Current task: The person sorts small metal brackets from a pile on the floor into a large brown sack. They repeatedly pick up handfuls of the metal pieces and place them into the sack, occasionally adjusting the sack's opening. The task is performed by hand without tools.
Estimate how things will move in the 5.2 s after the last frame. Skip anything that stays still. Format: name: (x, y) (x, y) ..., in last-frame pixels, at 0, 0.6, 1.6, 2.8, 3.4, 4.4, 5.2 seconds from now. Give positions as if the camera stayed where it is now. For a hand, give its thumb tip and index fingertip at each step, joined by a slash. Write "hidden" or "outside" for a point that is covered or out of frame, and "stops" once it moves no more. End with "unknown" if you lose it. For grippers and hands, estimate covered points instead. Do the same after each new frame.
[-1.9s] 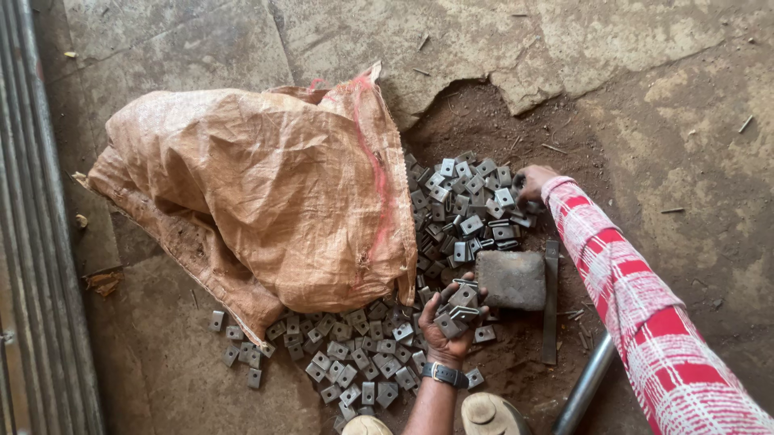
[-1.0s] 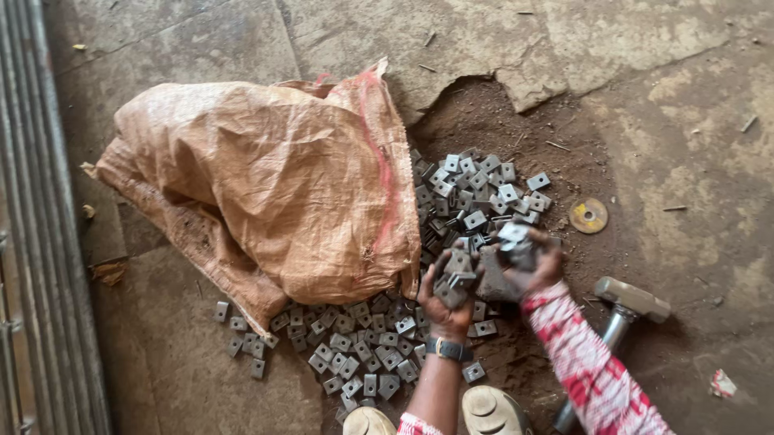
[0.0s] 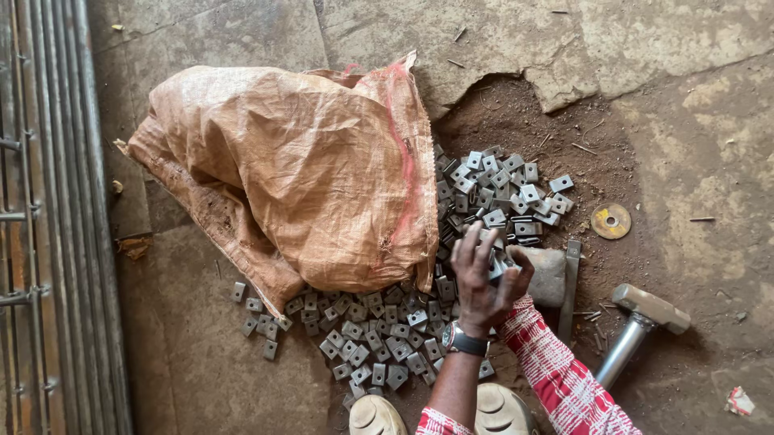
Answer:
large brown woven sack: (300, 176) (293, 181) (234, 197) (227, 218) (131, 184) (334, 202) (339, 189)
left hand: (510, 263)/(489, 228) (416, 233)/(407, 228) (129, 324)/(123, 319) (162, 330)/(147, 319) outside (400, 265)/(390, 245) (516, 321)/(514, 306)
right hand: (519, 251)/(492, 230) (507, 245)/(472, 225) (226, 120)/(230, 127) (295, 206)/(291, 168) (345, 172)/(348, 151) (496, 228)/(495, 216) (568, 205)/(566, 185)

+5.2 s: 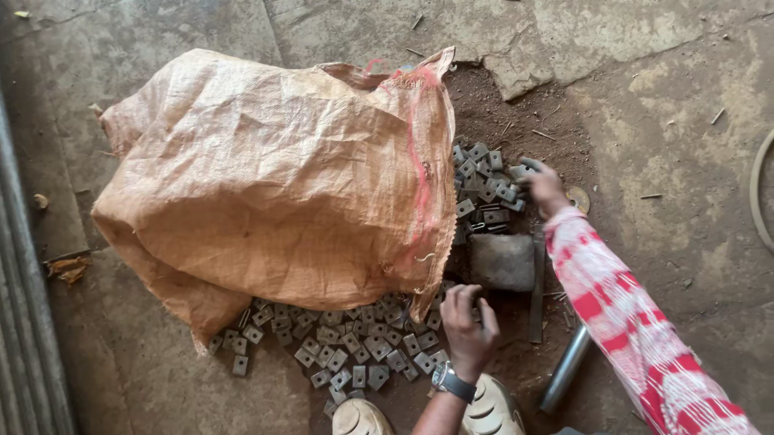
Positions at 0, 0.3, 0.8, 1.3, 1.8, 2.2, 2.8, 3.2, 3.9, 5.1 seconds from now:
handful of metal brackets: (524, 176) (520, 193) (550, 204) (522, 202) (552, 201) (531, 194) (569, 206) (537, 207) (476, 291) (497, 252)
left hand: (481, 302)/(478, 287) (473, 294)/(471, 279) (474, 292)/(475, 279) (475, 289)/(476, 279) (475, 292)/(477, 283) (473, 291)/(475, 284) (472, 290)/(476, 283) (470, 290)/(474, 283) (465, 271)/(484, 264) (489, 243)/(492, 232)
right hand: (520, 180)/(517, 160) (512, 196)/(514, 186) (549, 197)/(542, 198) (522, 214)/(516, 193) (541, 186)/(538, 185) (535, 196)/(525, 179) (565, 192)/(559, 184) (532, 213)/(535, 202) (519, 214)/(520, 211) (519, 226)/(506, 227)

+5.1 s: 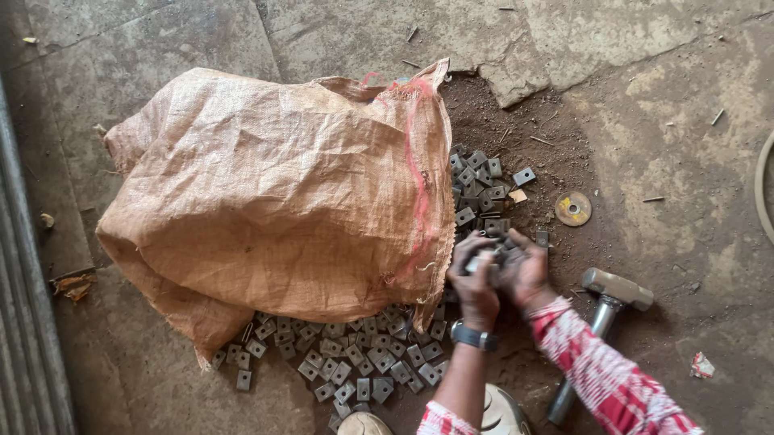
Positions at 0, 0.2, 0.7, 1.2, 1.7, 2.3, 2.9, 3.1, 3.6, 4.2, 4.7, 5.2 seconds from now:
large brown woven sack: (285, 201) (285, 201) (280, 208) (284, 226) (257, 219) (274, 210) stops
handful of metal brackets: (493, 260) (498, 262) (481, 246) hidden hidden hidden hidden hidden hidden hidden hidden hidden
handful of metal brackets: hidden hidden hidden hidden hidden hidden hidden (470, 198) (507, 227) (527, 249) (528, 263) (527, 269)
left hand: (484, 251)/(487, 240) (500, 256)/(496, 240) (427, 274)/(404, 257) (312, 330)/(306, 319) (322, 304)/(304, 293) (412, 300)/(388, 288) (436, 312)/(428, 300) (438, 313)/(432, 302) (450, 282)/(453, 273) (447, 259)/(467, 243) (448, 265)/(465, 247) (457, 273)/(467, 251)
right hand: (515, 233)/(501, 234) (502, 248)/(491, 240) (498, 226)/(480, 220) (362, 205)/(336, 209) (446, 202)/(445, 191) (455, 218)/(444, 179) (466, 212)/(448, 186) (464, 213)/(471, 183) (506, 219)/(498, 206) (535, 246)/(525, 220) (538, 249)/(513, 229) (538, 255)/(517, 244)

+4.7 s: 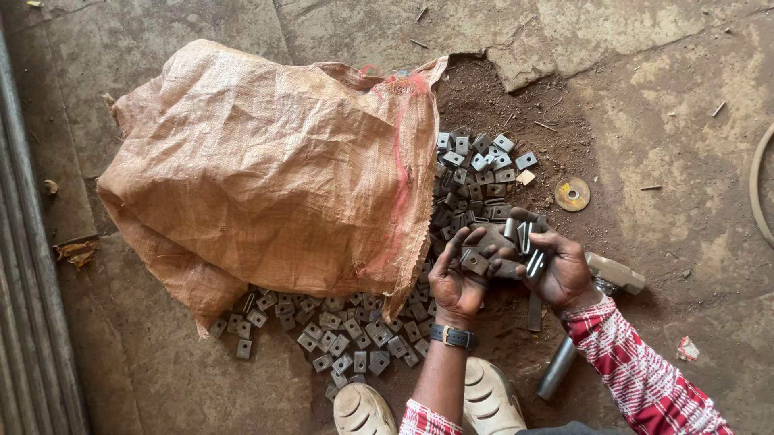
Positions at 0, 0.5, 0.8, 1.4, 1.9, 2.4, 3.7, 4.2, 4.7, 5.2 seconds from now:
handful of metal brackets: (526, 245) (525, 252) (524, 251) (493, 257) (478, 261) (469, 268) (465, 289) (463, 287) (457, 280) (452, 281)
left hand: (447, 245)/(465, 228) (456, 253)/(467, 231) (459, 254)/(466, 225) (477, 255)/(467, 239) (436, 247)/(461, 231) (436, 253)/(463, 235) (436, 273)/(465, 267) (432, 271)/(459, 262) (423, 267)/(450, 247) (424, 270)/(447, 261)
right hand: (537, 231)/(513, 211) (537, 238)/(517, 226) (524, 240)/(510, 228) (506, 242)/(510, 239) (499, 250)/(497, 246) (494, 252)/(486, 250) (480, 170)/(499, 155) (483, 173)/(484, 159) (527, 208)/(506, 195) (491, 219)/(480, 210)

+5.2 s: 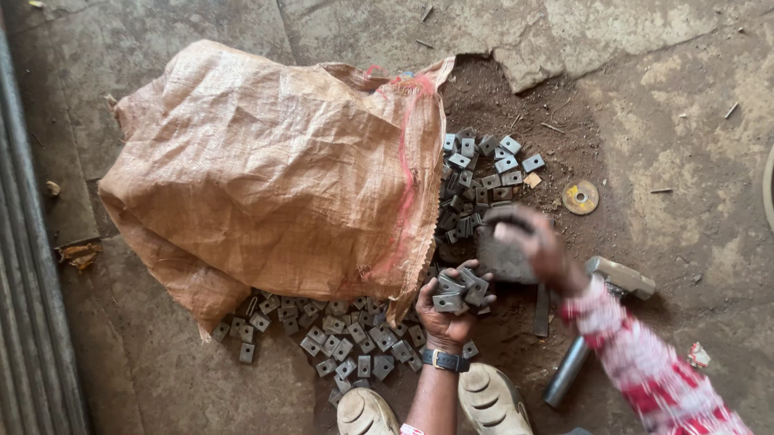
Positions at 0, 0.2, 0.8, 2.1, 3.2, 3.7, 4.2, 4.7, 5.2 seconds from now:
large brown woven sack: (277, 180) (277, 180) (277, 180) (277, 180) (239, 222) (252, 207) (280, 185) stops
handful of metal brackets: (460, 291) (460, 295) (458, 300) (496, 272) hidden hidden hidden hidden hidden
handful of metal brackets: hidden hidden hidden hidden hidden hidden hidden (504, 185) (530, 178)
left hand: (431, 280)/(454, 271) (430, 283)/(455, 276) (429, 287)/(456, 280) (529, 271)/(507, 236) (240, 301)/(234, 289) (309, 273)/(301, 264) (444, 292)/(427, 271) (455, 282)/(446, 267) (451, 266)/(450, 259)
right hand: (500, 229)/(489, 219) (513, 167)/(515, 156) (501, 137)/(500, 120) (532, 271)/(501, 243) (344, 161)/(306, 161) (477, 190)/(468, 173) (522, 189)/(524, 160) (509, 183)/(508, 182) (537, 175)/(525, 167)

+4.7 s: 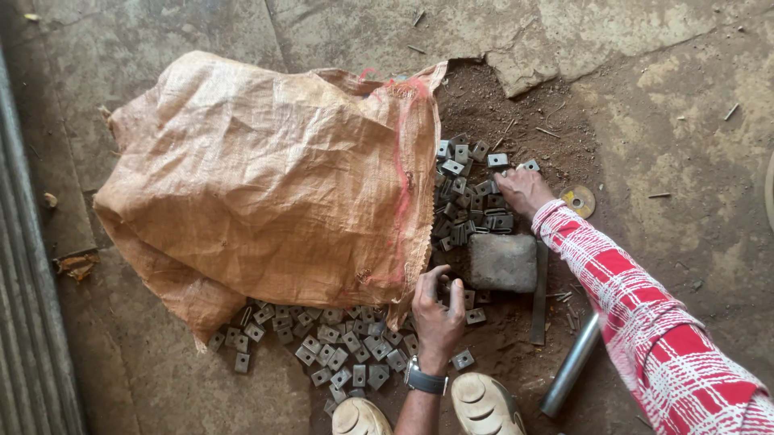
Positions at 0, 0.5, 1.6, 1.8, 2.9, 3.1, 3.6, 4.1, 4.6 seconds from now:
handful of metal brackets: (505, 185) (532, 178) (468, 257) (466, 250) (468, 266) (472, 265) (462, 270) stops
left hand: (455, 283)/(447, 268) (452, 267)/(451, 260) (439, 243)/(464, 233) (433, 240)/(459, 231) (449, 244)/(468, 233) (445, 243)/(468, 233) (442, 247)/(469, 238) (448, 247)/(474, 238) (444, 252)/(468, 243)
right hand: (510, 183)/(509, 181) (539, 175)/(527, 167) (523, 188)/(520, 193) (513, 203)/(508, 208) (530, 201)/(532, 183) (511, 221)/(506, 207) (515, 204)/(513, 203) (522, 227)/(514, 229) (497, 215)/(503, 204)

